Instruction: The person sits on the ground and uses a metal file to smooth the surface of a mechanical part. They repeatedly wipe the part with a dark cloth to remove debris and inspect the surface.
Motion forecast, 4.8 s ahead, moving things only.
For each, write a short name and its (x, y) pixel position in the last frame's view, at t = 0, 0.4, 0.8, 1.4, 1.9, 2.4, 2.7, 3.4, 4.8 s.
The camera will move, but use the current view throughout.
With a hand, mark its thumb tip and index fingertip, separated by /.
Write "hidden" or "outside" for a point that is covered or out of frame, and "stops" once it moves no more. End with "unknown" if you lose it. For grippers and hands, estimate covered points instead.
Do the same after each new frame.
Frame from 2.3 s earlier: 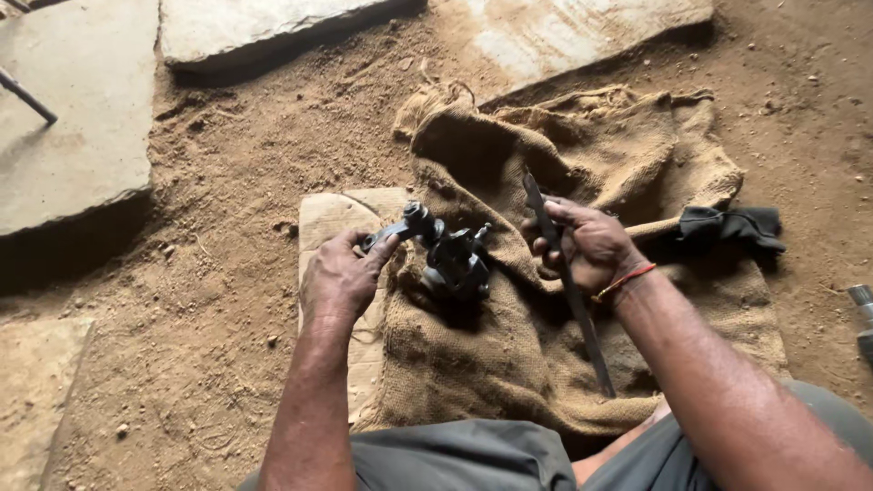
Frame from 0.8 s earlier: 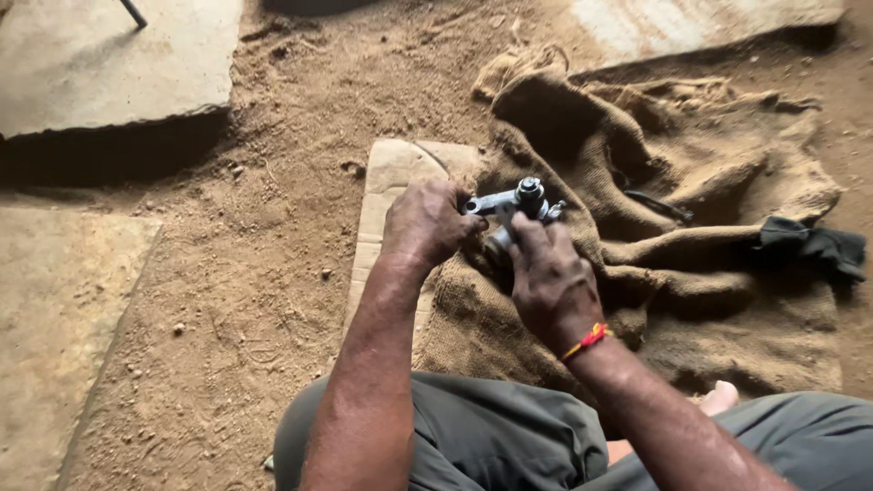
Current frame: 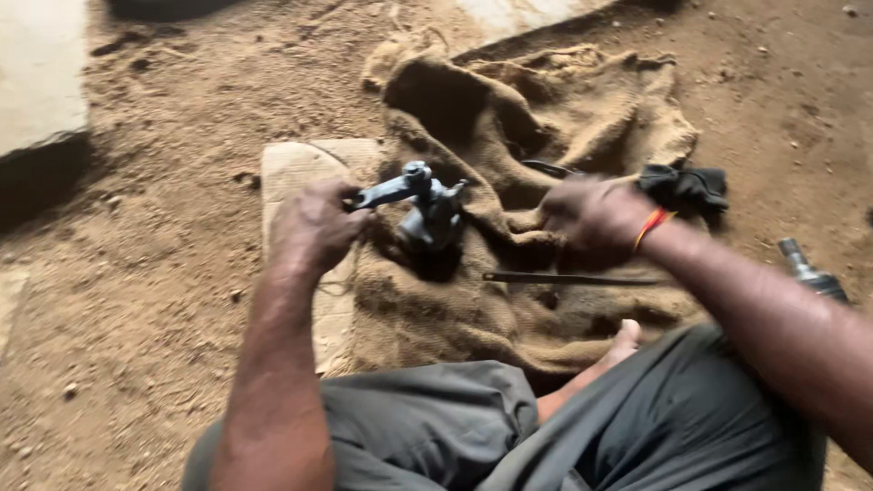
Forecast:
metal mechanical part with lever arm: (427, 207) (427, 205) (427, 205) (427, 205) (427, 205) (447, 213) (444, 212) (432, 222) (427, 224)
dark cloth: (683, 187) (670, 180) (711, 159) (480, 277) (395, 275) (416, 224) (418, 227) (398, 264) (332, 239)
left hand: (374, 221)/(361, 205) (338, 219)/(320, 171) (306, 150)/(307, 137) (456, 243)/(465, 247) (280, 222)/(318, 210) (400, 203)/(398, 178) (399, 206)/(396, 187) (359, 203)/(382, 210) (212, 224)/(260, 219)
right hand: (555, 229)/(551, 212) (660, 198)/(660, 166) (594, 161)/(590, 137) (501, 240)/(483, 220) (475, 279)/(470, 272) (476, 283)/(475, 272) (474, 285)/(473, 271) (473, 283)/(475, 266) (493, 253)/(488, 228)

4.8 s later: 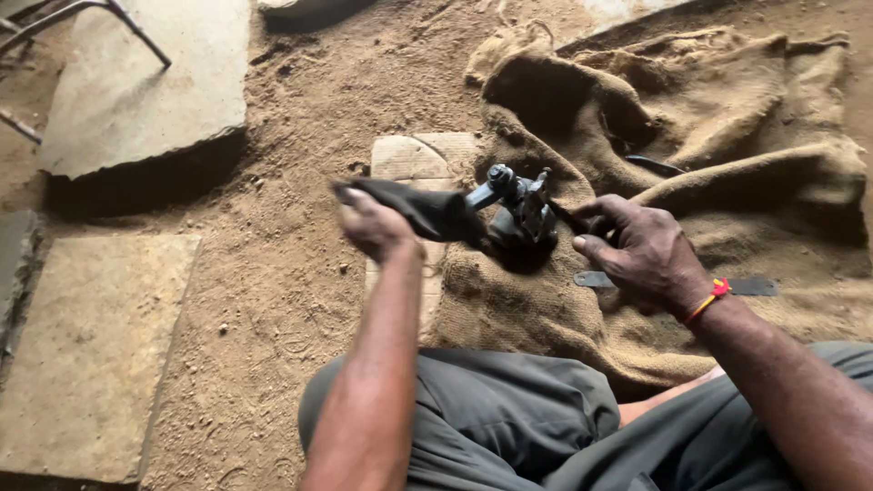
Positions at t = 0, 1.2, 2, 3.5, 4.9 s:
metal mechanical part with lever arm: (516, 207) (518, 202) (521, 204) (488, 219) (502, 201)
dark cloth: (426, 213) (489, 276) (487, 231) (454, 193) (556, 241)
left hand: (333, 192)/(370, 191) (451, 205)/(471, 203) (479, 188)/(486, 187) (453, 215)/(457, 202) (459, 189)/(462, 213)
right hand: (578, 242)/(577, 216) (570, 254)/(567, 231) (559, 259)/(556, 236) (479, 215)/(463, 183) (539, 247)/(530, 222)

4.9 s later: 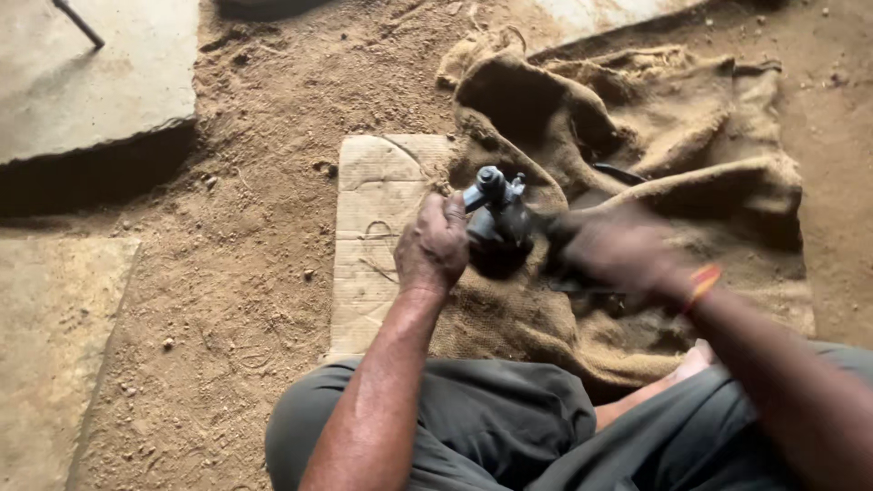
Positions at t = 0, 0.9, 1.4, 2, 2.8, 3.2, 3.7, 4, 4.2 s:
metal mechanical part with lever arm: (494, 209) (497, 211) (496, 211) (500, 209) (498, 205) (498, 203) (522, 186) (555, 185) (557, 184)
flat metal hacksaw blade: hidden (664, 207) (666, 188) (665, 197) (658, 210) (646, 218) (716, 253) (608, 171) (601, 174)
dark cloth: (557, 248) (531, 338) stops
left hand: (451, 195)/(451, 220) (467, 204)/(452, 218) (474, 207)/(454, 212) (478, 208)/(455, 214) (475, 205)/(454, 215) (474, 201)/(454, 211) (515, 190)/(494, 203) (560, 192)/(533, 196) (550, 189)/(522, 194)
right hand: (539, 255)/(525, 230) (538, 176)/(539, 153) (517, 176)/(521, 163) (523, 177)/(525, 159) (526, 174)/(524, 166) (527, 173)/(533, 169) (562, 181)/(558, 151) (610, 179)/(620, 141) (615, 184)/(617, 170)

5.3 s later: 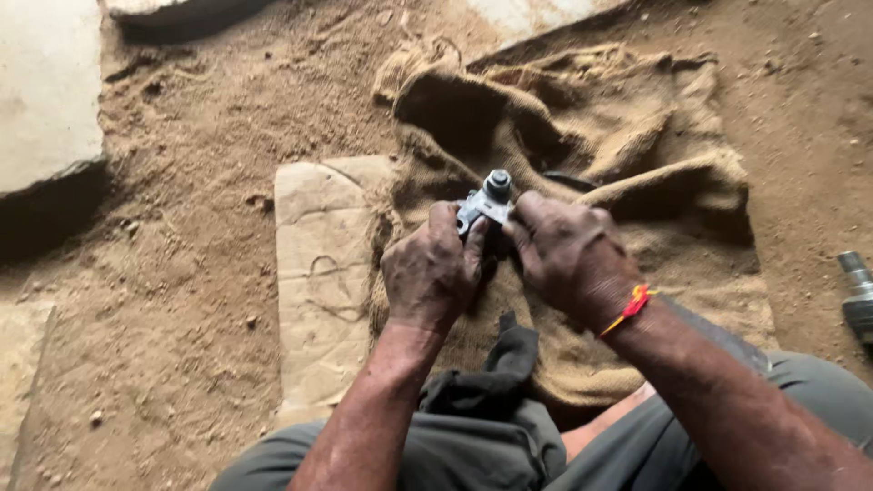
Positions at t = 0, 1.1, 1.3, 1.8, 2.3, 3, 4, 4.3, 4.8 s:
metal mechanical part with lever arm: (487, 209) (478, 210) (475, 213) (459, 216) (456, 227) (458, 227) (461, 223) (460, 217) (463, 215)
flat metal hacksaw blade: (660, 304) (653, 287) (646, 262) (676, 209) (628, 210) (623, 206) (637, 245) (638, 267) (630, 266)
left hand: (485, 216)/(457, 219) (472, 220)/(447, 229) (462, 219)/(441, 219) (437, 216)/(423, 221) (434, 220)/(418, 225) (438, 220)/(418, 226) (447, 226)/(424, 239) stops
right hand: (509, 220)/(527, 223) (500, 216)/(514, 214) (491, 220)/(506, 218) (542, 185)/(552, 190) (502, 207)/(506, 208) (500, 220)/(504, 214) (513, 195)/(493, 170) (505, 223)/(494, 206) (506, 192)/(497, 170)

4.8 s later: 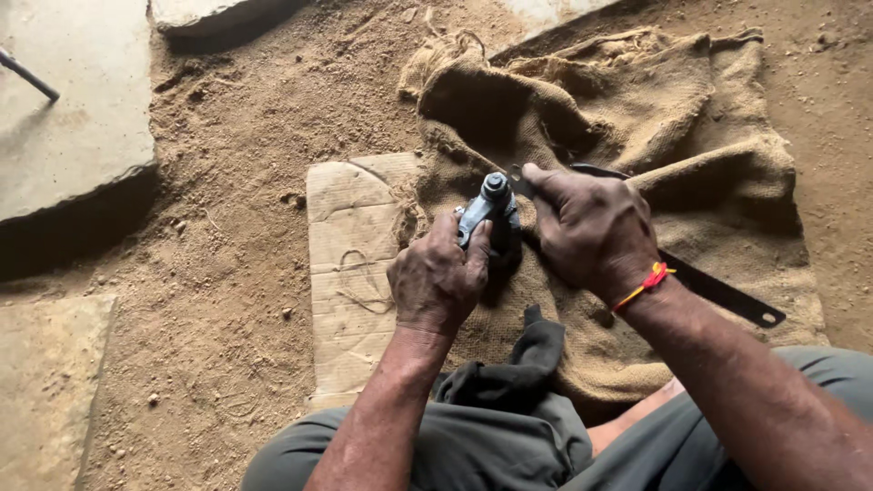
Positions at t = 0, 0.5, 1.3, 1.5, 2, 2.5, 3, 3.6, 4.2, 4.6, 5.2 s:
flat metal hacksaw blade: (666, 262) (681, 269) (675, 256) (678, 252) (672, 267) (655, 256) (672, 254) (667, 240) (674, 253) (665, 233) (665, 219)
left hand: (481, 223)/(460, 236) (479, 229)/(457, 245) (480, 228)/(460, 238) (488, 228)/(467, 241) (491, 230)/(466, 241) (497, 228)/(473, 237) (494, 231)/(470, 236) (496, 230)/(473, 236) (504, 227)/(478, 229) (496, 229)/(473, 231) (469, 223)/(449, 232)
right hand: (535, 189)/(525, 167) (548, 187)/(536, 162) (544, 188)/(530, 167) (545, 187)/(535, 166) (538, 207)/(522, 196) (518, 204)/(510, 181) (541, 191)/(536, 179) (530, 229)/(532, 210) (529, 219)/(543, 221) (528, 215)/(535, 212) (534, 229)/(535, 214)

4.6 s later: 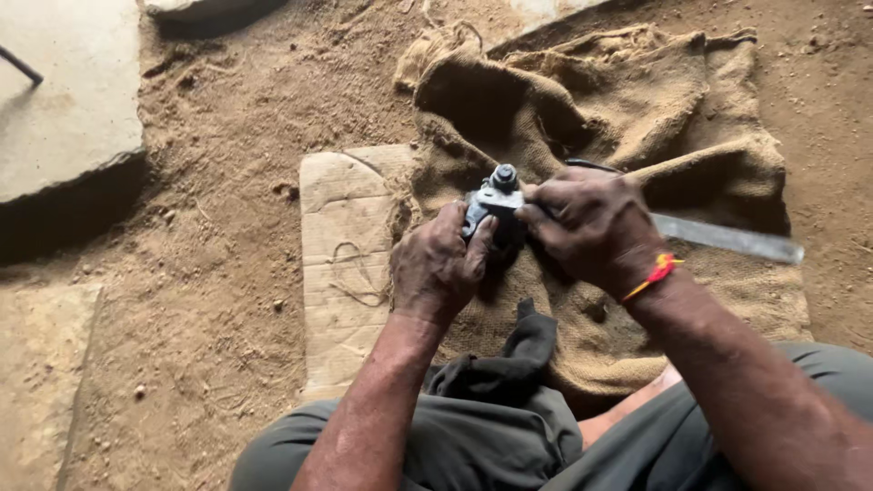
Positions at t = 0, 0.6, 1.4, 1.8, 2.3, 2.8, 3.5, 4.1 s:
metal mechanical part with lever arm: (496, 206) (481, 212) (481, 217) (476, 216) (476, 215) (476, 219) (482, 216) (491, 214)
flat metal hacksaw blade: (657, 225) (658, 211) (640, 205) (643, 211) (643, 216) (685, 195) (673, 197) (704, 206)
left hand: (490, 221)/(468, 223) (464, 214)/(444, 224) (456, 219)/(441, 223) (454, 215)/(433, 227) (453, 216)/(433, 228) (455, 217)/(435, 224) (458, 215)/(441, 224) (481, 226)/(464, 224)
right hand: (522, 207)/(529, 203) (528, 220)/(530, 206) (518, 223)/(517, 209) (523, 232)/(523, 218) (521, 236)/(519, 226) (551, 208)/(562, 213) (538, 191)/(541, 187) (548, 179)/(548, 174)

